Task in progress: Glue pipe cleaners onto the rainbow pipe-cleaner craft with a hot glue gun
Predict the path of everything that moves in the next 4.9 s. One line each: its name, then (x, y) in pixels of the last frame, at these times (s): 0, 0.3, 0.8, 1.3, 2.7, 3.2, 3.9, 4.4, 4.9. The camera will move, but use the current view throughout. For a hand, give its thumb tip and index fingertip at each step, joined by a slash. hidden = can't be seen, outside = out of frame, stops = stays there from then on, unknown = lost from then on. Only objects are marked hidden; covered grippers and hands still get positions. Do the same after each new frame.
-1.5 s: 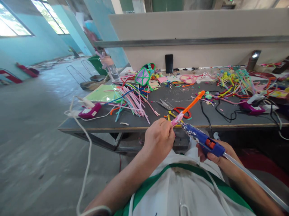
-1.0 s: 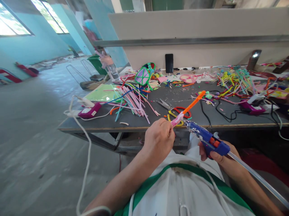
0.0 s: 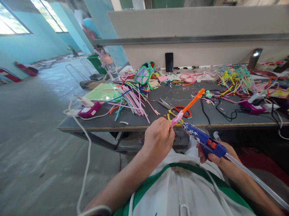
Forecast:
blue hot glue gun: (206, 142) (203, 142) (200, 143) (200, 143) (208, 141) (209, 141) (211, 141) (211, 139) (208, 142)
right hand: (208, 155)/(203, 156) (206, 155)/(203, 158) (203, 157)/(197, 157) (203, 157)/(196, 156) (209, 154)/(199, 150) (210, 155)/(203, 154) (211, 154)/(207, 158) (211, 154)/(206, 153) (208, 156)/(204, 158)

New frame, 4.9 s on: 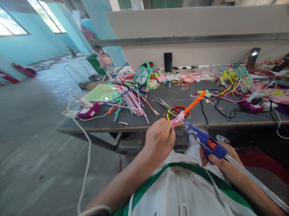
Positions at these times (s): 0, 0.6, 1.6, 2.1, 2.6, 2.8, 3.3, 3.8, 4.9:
blue hot glue gun: (206, 142) (205, 141) (202, 143) (201, 144) (199, 143) (201, 143) (200, 142) stops
right hand: (207, 156)/(203, 158) (206, 156)/(200, 155) (204, 158)/(198, 157) (203, 157)/(196, 157) (201, 156)/(197, 158) (203, 156)/(199, 158) (204, 156)/(198, 157) (204, 156)/(197, 158) (204, 154)/(201, 159)

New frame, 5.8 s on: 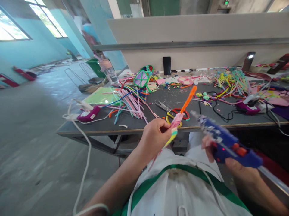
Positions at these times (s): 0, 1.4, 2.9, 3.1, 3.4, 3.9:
blue hot glue gun: (228, 144) (208, 121) (205, 123) (204, 123) (205, 122) (207, 123)
rainbow pipe-cleaner craft: (174, 128) (185, 141) stops
left hand: (170, 130)/(170, 132) (182, 137)/(181, 140) (179, 140)/(180, 142) (179, 140)/(180, 143) stops
right hand: (223, 158)/(207, 147) (188, 130)/(191, 121) (187, 131)/(189, 124) (186, 131)/(189, 124) (186, 131)/(188, 124) (190, 130)/(188, 127)

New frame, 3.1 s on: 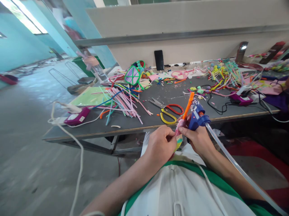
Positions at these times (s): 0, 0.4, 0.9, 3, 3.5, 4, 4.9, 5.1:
blue hot glue gun: (198, 118) (198, 117) (201, 117) hidden (202, 116) (196, 112) (175, 90) (175, 92)
rainbow pipe-cleaner craft: (179, 138) (179, 138) (180, 138) (180, 138) (175, 140) (160, 128) (161, 110) (161, 111)
left hand: (173, 137)/(174, 140) (174, 136)/(174, 139) (176, 137)/(174, 141) (175, 138)/(175, 142) (173, 134)/(171, 137) (155, 114)/(152, 113) (162, 100)/(163, 99) (163, 101)/(164, 101)

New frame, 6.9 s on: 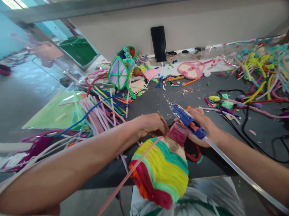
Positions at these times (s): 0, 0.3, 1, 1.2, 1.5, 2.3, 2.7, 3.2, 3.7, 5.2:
blue hot glue gun: (189, 122) (183, 125) (181, 127) (180, 128) (181, 130) (181, 129) (186, 122) (185, 120) (185, 120) hidden
right hand: (186, 133)/(184, 127) (184, 135)/(183, 130) (183, 138)/(180, 132) (183, 138)/(180, 132) (183, 140)/(180, 135) (185, 139)/(180, 134) (187, 132)/(182, 130) stops

